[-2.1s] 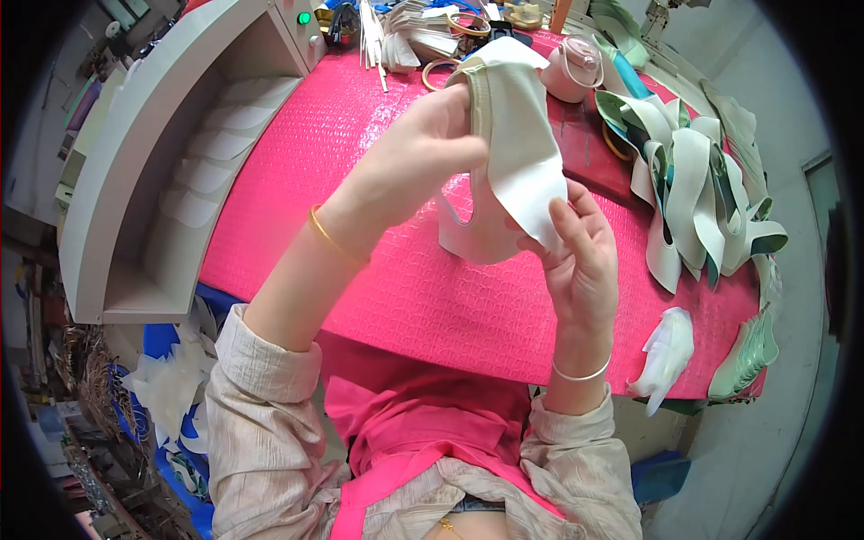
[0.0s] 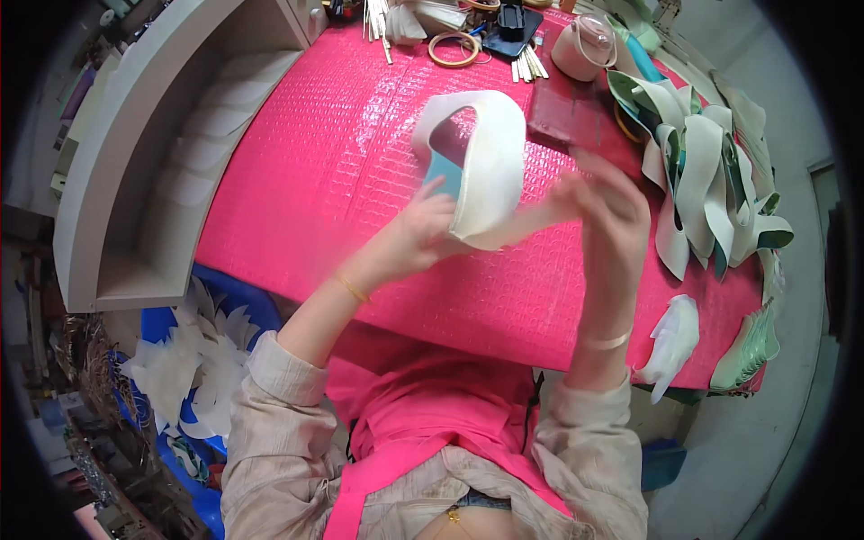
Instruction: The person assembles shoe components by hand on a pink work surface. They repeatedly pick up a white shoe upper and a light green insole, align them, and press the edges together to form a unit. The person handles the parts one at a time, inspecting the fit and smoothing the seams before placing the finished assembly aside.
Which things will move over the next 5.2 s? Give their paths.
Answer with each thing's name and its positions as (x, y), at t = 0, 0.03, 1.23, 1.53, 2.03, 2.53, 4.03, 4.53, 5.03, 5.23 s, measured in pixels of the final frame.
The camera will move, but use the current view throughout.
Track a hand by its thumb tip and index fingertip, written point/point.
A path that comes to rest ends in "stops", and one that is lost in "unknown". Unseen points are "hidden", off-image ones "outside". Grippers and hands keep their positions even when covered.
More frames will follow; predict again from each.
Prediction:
white and mint green shoe upper: (486, 173) (491, 176) (475, 205) (487, 188) (507, 201) (425, 164) (437, 166) (448, 153) (485, 155) (463, 178)
left hand: (463, 249)/(482, 235) (463, 254)/(481, 239) (454, 289)/(459, 256) (464, 243)/(469, 232) (460, 244)/(462, 247) (374, 136)/(410, 127) (386, 113)/(415, 118) (409, 135)/(427, 134) (486, 252)/(485, 235) (506, 273)/(503, 263)
right hand: (574, 189)/(566, 165) (560, 173)/(553, 150) (495, 172)/(482, 172) (500, 174)/(484, 177) (540, 145)/(519, 150) (460, 213)/(466, 164) (471, 212)/(463, 207) (473, 207)/(463, 208) (544, 182)/(508, 190) (543, 170)/(496, 194)

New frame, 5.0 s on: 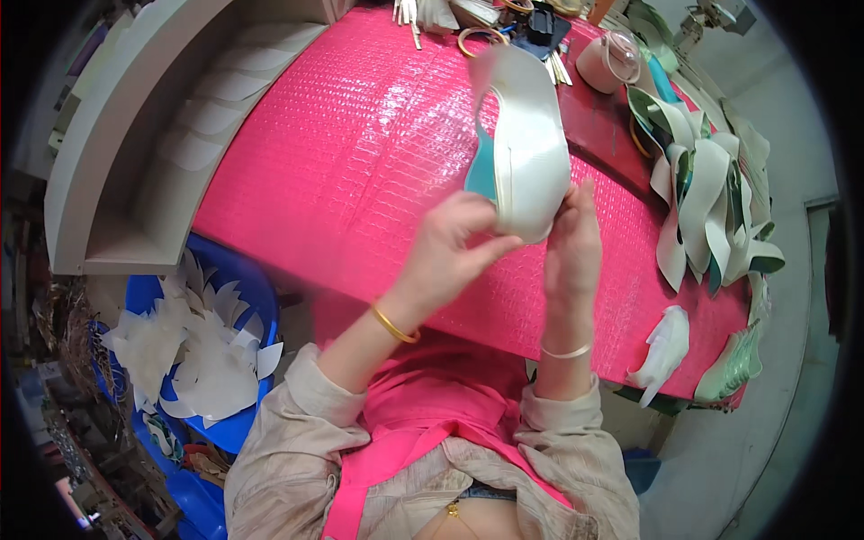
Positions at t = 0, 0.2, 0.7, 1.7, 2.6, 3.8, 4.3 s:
white and mint green shoe upper: (521, 148) (492, 169) (486, 171) (479, 179) (524, 109) (479, 181) (491, 191)
left hand: (512, 243)/(513, 226) (526, 265)/(524, 256) (479, 244)/(487, 218) (351, 116)/(471, 93) (516, 192)/(535, 168) (455, 277)/(478, 216) (400, 268)/(466, 259)
right hand: (574, 182)/(537, 185) (569, 171)/(521, 188) (500, 228)/(484, 193) (529, 138)/(511, 142) (614, 74)/(596, 92) (499, 84)/(502, 107) (516, 113)/(538, 136)

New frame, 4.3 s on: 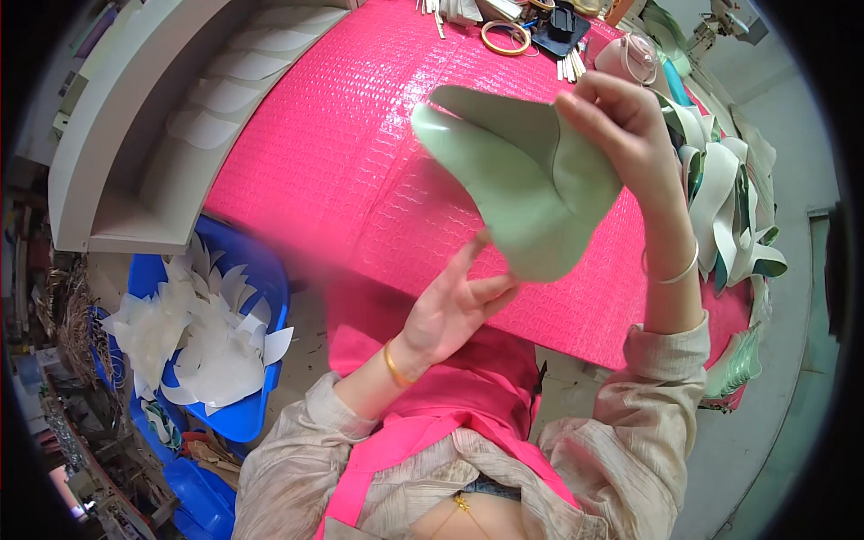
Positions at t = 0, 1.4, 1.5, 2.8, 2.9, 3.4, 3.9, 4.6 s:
white and mint green shoe upper: (529, 175) (561, 109) (583, 131) (468, 179) (466, 178) (466, 187) stops
left hand: (432, 248)/(494, 243) (552, 160)/(553, 152) (559, 141)/(560, 136) (485, 226)/(473, 223) (489, 226)/(475, 216) (507, 275)/(507, 253) (501, 259)/(509, 229) (521, 256)/(527, 230)
right hand: (563, 103)/(579, 126) (603, 168)/(596, 153) (613, 147)/(607, 129) (516, 222)/(519, 205) (517, 219)/(519, 204) (516, 218)/(520, 204) (530, 225)/(529, 207) (542, 212)/(541, 203)

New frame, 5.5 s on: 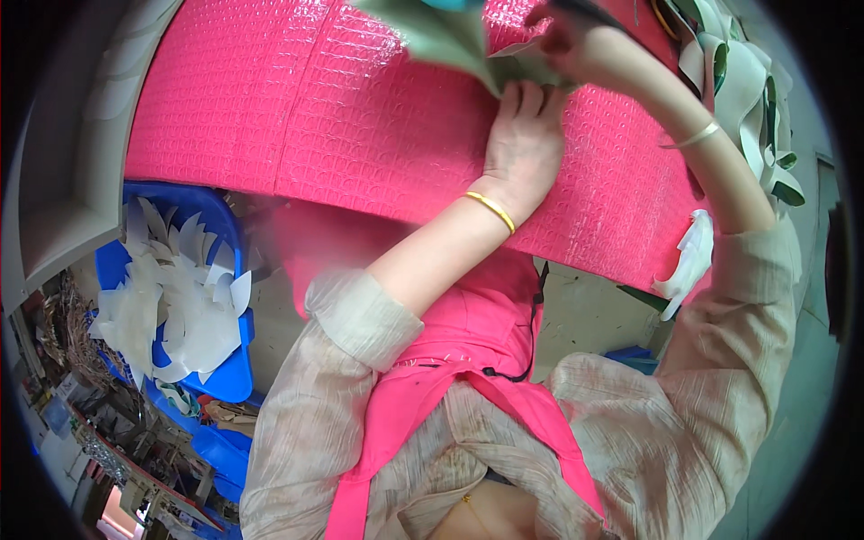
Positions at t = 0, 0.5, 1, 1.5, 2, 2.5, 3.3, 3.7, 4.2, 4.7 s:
white and mint green shoe upper: (486, 40) (542, 51) (515, 44) (615, 32) (515, 45) (498, 45) (522, 52) (506, 53) (499, 65) (498, 53)
left hand: (551, 124)/(555, 99) (557, 135)/(553, 105) (568, 122)/(571, 92) (577, 108)/(571, 99) (443, 165)/(439, 153) (445, 164)/(455, 140) (479, 161)/(498, 127) (466, 176)/(481, 134) (485, 169)/(496, 125) (517, 159)/(507, 123)
right hand: (553, 67)/(544, 41) (586, 79)/(578, 63) (568, 74)/(577, 70) (618, 88)/(601, 63) (489, 121)/(477, 86) (480, 110)/(480, 84) (521, 109)/(515, 93) (509, 108)/(484, 76) (505, 100)/(487, 78) (523, 86)/(516, 77)

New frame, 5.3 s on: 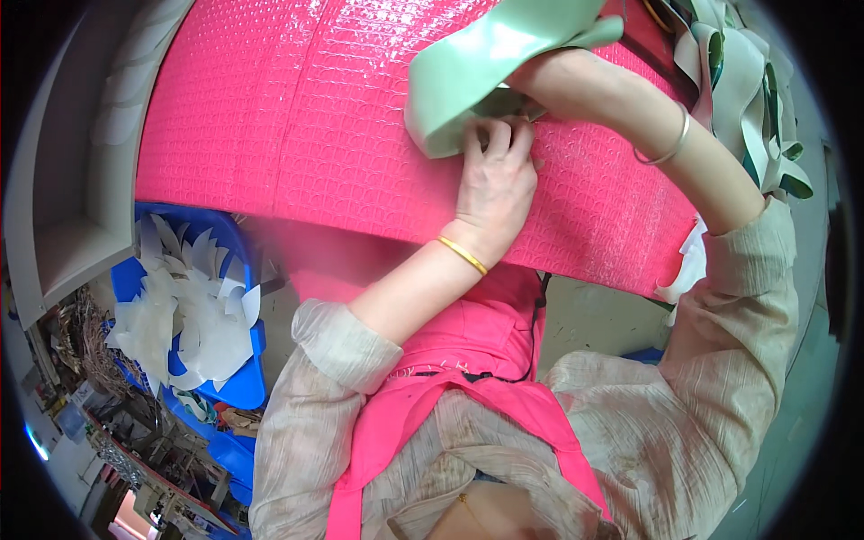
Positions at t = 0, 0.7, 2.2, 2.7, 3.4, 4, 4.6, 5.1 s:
white and mint green shoe upper: (493, 61) (511, 67) (517, 77) (479, 36) (474, 55) (320, 173) (383, 117) (434, 99)
left hand: (530, 163)/(521, 118) (563, 155)/(538, 105) (436, 182)/(425, 165) (470, 173)/(466, 141) (534, 208)/(527, 171) (275, 275)/(301, 281) (336, 27)/(319, 44) (382, 121)/(358, 106)
right hand: (523, 85)/(515, 75) (540, 79)/(517, 57) (506, 162)/(477, 130) (526, 144)/(528, 138) (566, 185)/(554, 162) (362, 132)/(349, 110) (481, 94)/(470, 85) (509, 60)/(493, 50)

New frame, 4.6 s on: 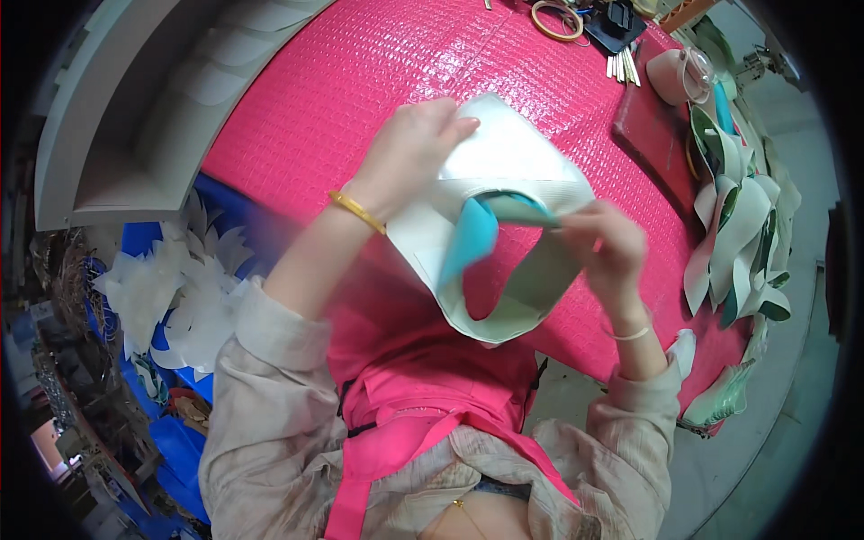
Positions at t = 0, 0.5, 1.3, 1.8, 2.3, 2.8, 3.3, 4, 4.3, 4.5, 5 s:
white and mint green shoe upper: (493, 216) (522, 209) (511, 225) (494, 262) (495, 266) (501, 268) (507, 264) (549, 273) stops
left hand: (481, 125)/(456, 127) (479, 212)/(470, 195) (499, 345)/(499, 315) (480, 298)/(485, 263) (480, 267)/(485, 234) (489, 250)/(500, 221) (505, 245)/(513, 212) (532, 286)/(539, 254) (519, 268)/(530, 238) (530, 264)/(541, 237) (548, 255)/(558, 227)
right hand: (566, 226)/(564, 220) (582, 195)/(573, 182) (541, 184)/(543, 156) (492, 219)/(478, 192) (480, 212)/(473, 195) (506, 201)/(495, 181) (526, 191)/(514, 160) (553, 221)/(548, 201) (543, 212)/(546, 192) (544, 211)/(545, 191) (562, 204)/(563, 192)

